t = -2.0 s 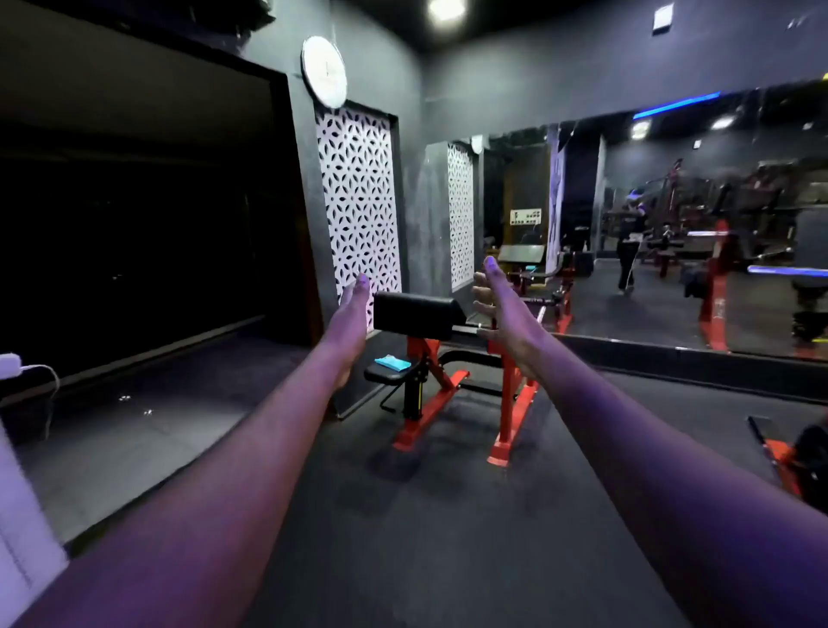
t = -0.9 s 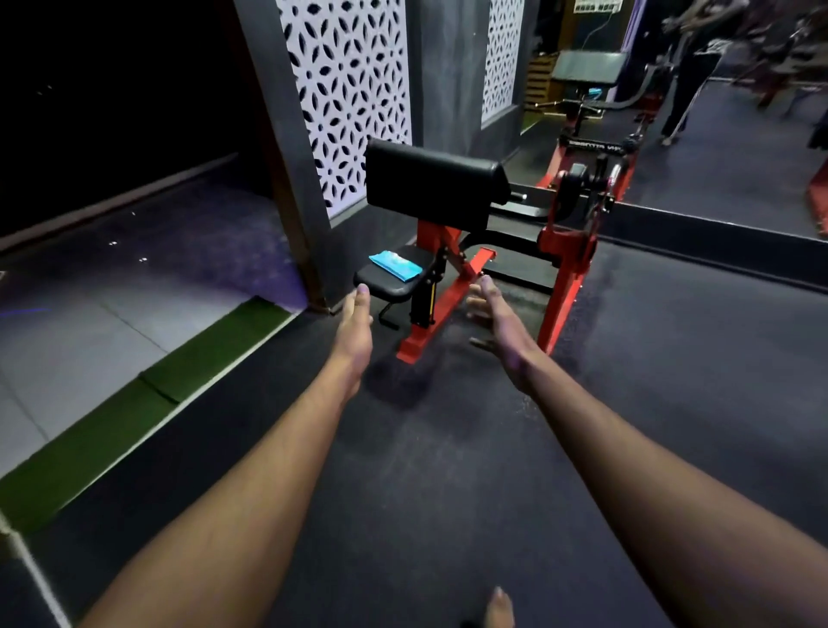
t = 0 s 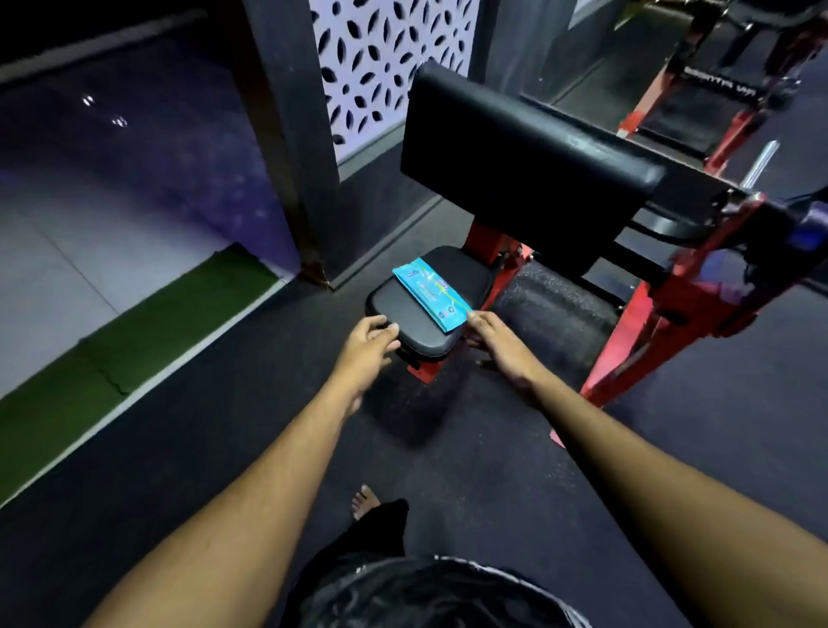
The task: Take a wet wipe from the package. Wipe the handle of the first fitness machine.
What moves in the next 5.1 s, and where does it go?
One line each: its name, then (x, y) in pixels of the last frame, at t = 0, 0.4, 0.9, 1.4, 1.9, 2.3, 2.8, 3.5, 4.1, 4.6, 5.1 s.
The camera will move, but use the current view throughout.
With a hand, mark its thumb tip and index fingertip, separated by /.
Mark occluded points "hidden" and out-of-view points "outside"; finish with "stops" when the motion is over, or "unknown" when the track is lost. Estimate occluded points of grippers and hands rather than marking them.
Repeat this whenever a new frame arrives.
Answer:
blue wet wipe package: (432, 294) (433, 287) (427, 307) (427, 308) (429, 296) (442, 275) (441, 268) (441, 268) hidden hidden hidden
white wet wipe: hidden hidden hidden hidden hidden (445, 248) (475, 227) (724, 380) outside outside outside
left hand: (394, 330)/(391, 322) (407, 282)/(407, 281) (421, 271)/(417, 268) (425, 286)/(427, 290) (431, 282)/(430, 282) (437, 251)/(437, 242) (478, 218)/(485, 209) (721, 383)/(746, 376) outside outside outside
right hand: (465, 315)/(458, 321) (444, 299)/(452, 290) (441, 288)/(439, 272) (454, 302)/(439, 298) (441, 295)/(442, 296) (443, 258)/(445, 250) (479, 227)/(481, 225) (720, 403)/(739, 381) outside outside outside

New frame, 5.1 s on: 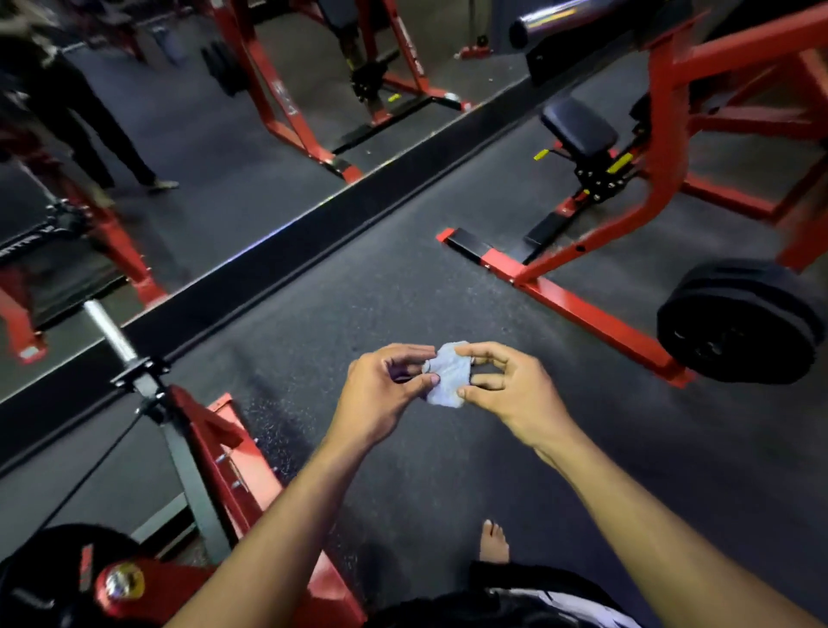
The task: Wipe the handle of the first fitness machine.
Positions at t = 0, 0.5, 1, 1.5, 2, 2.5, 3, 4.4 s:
white wet wipe: (449, 374) (329, 254) (264, 166) (175, 128) (46, 172) outside outside outside
left hand: (435, 381)/(434, 355) (321, 259)/(311, 237) (250, 167)/(245, 157) (183, 131)/(162, 127) (47, 176)/(22, 178) outside outside outside
right hand: (462, 397)/(456, 355) (346, 262)/(334, 244) (276, 166)/(271, 158) (179, 130)/(172, 125) (54, 167)/(48, 168) outside outside outside

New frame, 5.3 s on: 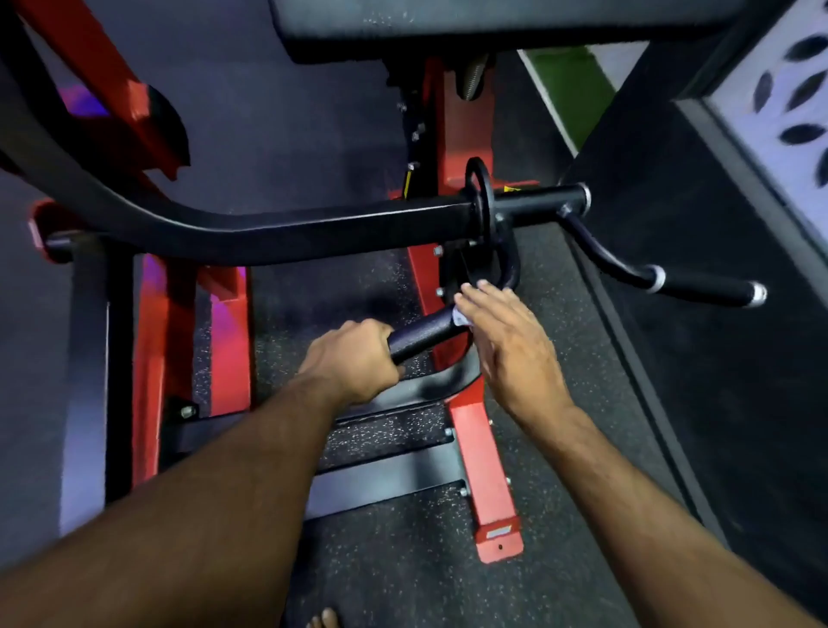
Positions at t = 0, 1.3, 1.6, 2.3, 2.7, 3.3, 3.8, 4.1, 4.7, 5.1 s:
white wet wipe: (462, 316) (462, 304) (455, 307) (442, 320) (443, 321) (446, 323) (448, 325) (427, 317) (431, 324) (429, 325)
left hand: (398, 367)/(389, 358) (401, 374)/(392, 367) (397, 358)/(408, 323) (388, 368)/(393, 358) (395, 368)/(391, 366) (388, 363)/(383, 364) (387, 367)/(387, 362) (392, 369)/(384, 363) stops
right hand: (478, 328)/(464, 296) (479, 310)/(462, 293) (466, 324)/(455, 292) (450, 362)/(446, 304) (405, 306)/(448, 310) (412, 311)/(440, 310) (475, 356)/(451, 309) (435, 336)/(427, 310) (440, 335)/(437, 311) (433, 338)/(430, 314)

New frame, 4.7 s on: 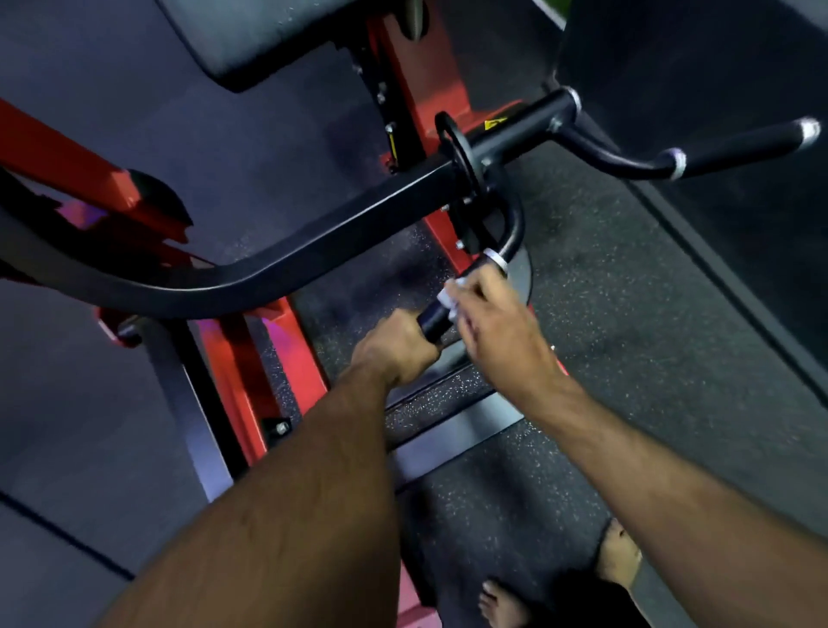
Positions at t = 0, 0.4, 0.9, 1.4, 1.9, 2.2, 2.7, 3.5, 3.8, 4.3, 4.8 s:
white wet wipe: (450, 298) (448, 299) (482, 273) (492, 284) (472, 314) (490, 294) (472, 307) (485, 294) (503, 279) (500, 284) (479, 306)
left hand: (435, 348)/(421, 348) (435, 348)/(425, 348) (438, 352)/(430, 327) (446, 329)/(437, 310) (446, 335)/(447, 321) (445, 338)/(452, 320) (445, 337)/(454, 319) (439, 336)/(438, 327) (441, 337)/(438, 324) (451, 336)/(453, 294) (477, 296)/(452, 247)
right hand: (461, 305)/(452, 284) (456, 310)/(446, 288) (496, 284)/(492, 263) (501, 291)/(503, 271) (465, 321)/(472, 302) (477, 299)/(482, 284) (465, 308)/(463, 295) (481, 295)/(475, 277) (493, 287)/(493, 268) (493, 288)/(493, 269) (478, 312)/(483, 293)

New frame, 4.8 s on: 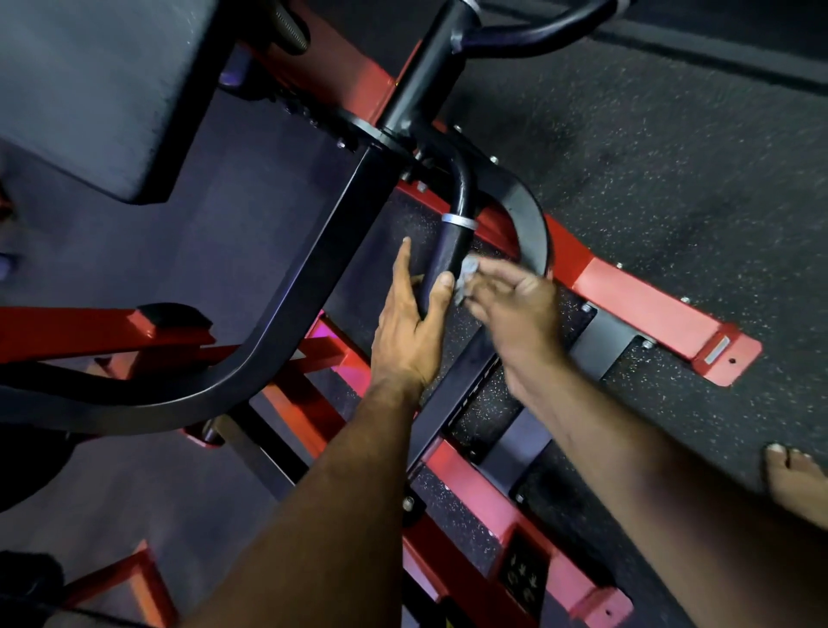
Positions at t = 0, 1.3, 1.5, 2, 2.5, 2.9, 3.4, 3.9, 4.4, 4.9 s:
white wet wipe: (466, 277) (463, 239) (444, 240) (419, 286) (404, 343) (393, 378) (394, 375) (390, 380) (409, 333) (438, 262)
left hand: (445, 272)/(409, 232) (399, 289)/(416, 271) (377, 305)/(397, 287) (351, 325)/(368, 302) (398, 363)/(411, 354) (395, 363)/(418, 354) (393, 361)/(420, 349) (394, 359)/(429, 346) (394, 358)/(427, 352) (375, 291)/(379, 280)
right hand: (468, 284)/(464, 262) (470, 234)/(465, 217) (457, 237)/(445, 228) (428, 288)/(430, 277) (416, 335)/(410, 330) (398, 383)/(403, 376) (395, 379)/(399, 370) (391, 394)/(397, 382) (430, 335)/(408, 319) (436, 258)/(437, 249)

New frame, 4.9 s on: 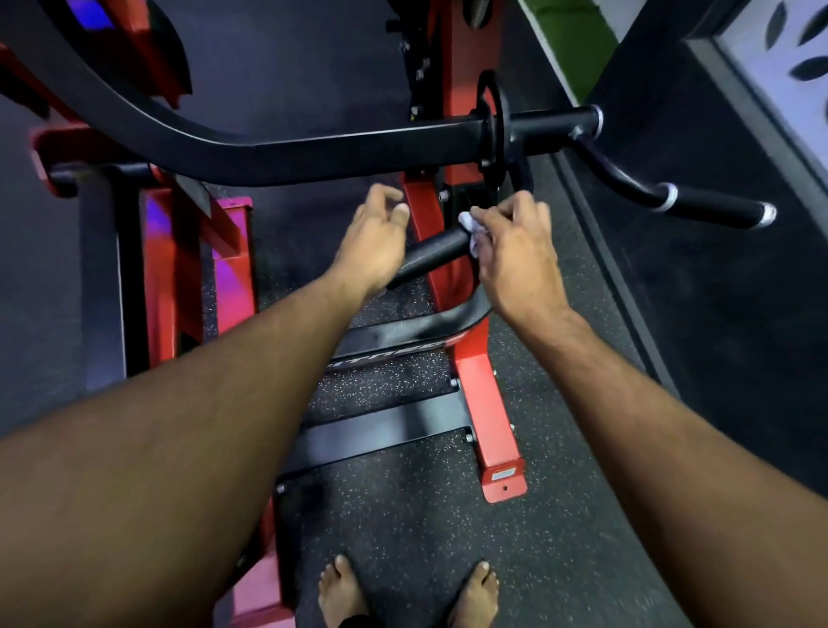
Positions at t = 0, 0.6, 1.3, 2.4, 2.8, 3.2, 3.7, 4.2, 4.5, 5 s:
white wet wipe: (471, 229) (485, 225) (478, 254) (488, 252) (455, 267) (417, 287) (428, 285) (459, 224) (438, 235) (536, 233)
left hand: (400, 207)/(404, 205) (385, 218)/(394, 213) (387, 214)/(398, 217) (388, 211)/(397, 216) (391, 206)/(398, 209) stops
right hand: (477, 223)/(475, 221) (491, 226)/(491, 209) (474, 256)/(482, 244) (482, 259)/(485, 239) (448, 278)/(445, 260) (398, 300)/(399, 280) (415, 293)/(414, 275) (458, 250)/(464, 221) (440, 261)/(439, 235) (548, 245)/(549, 220)

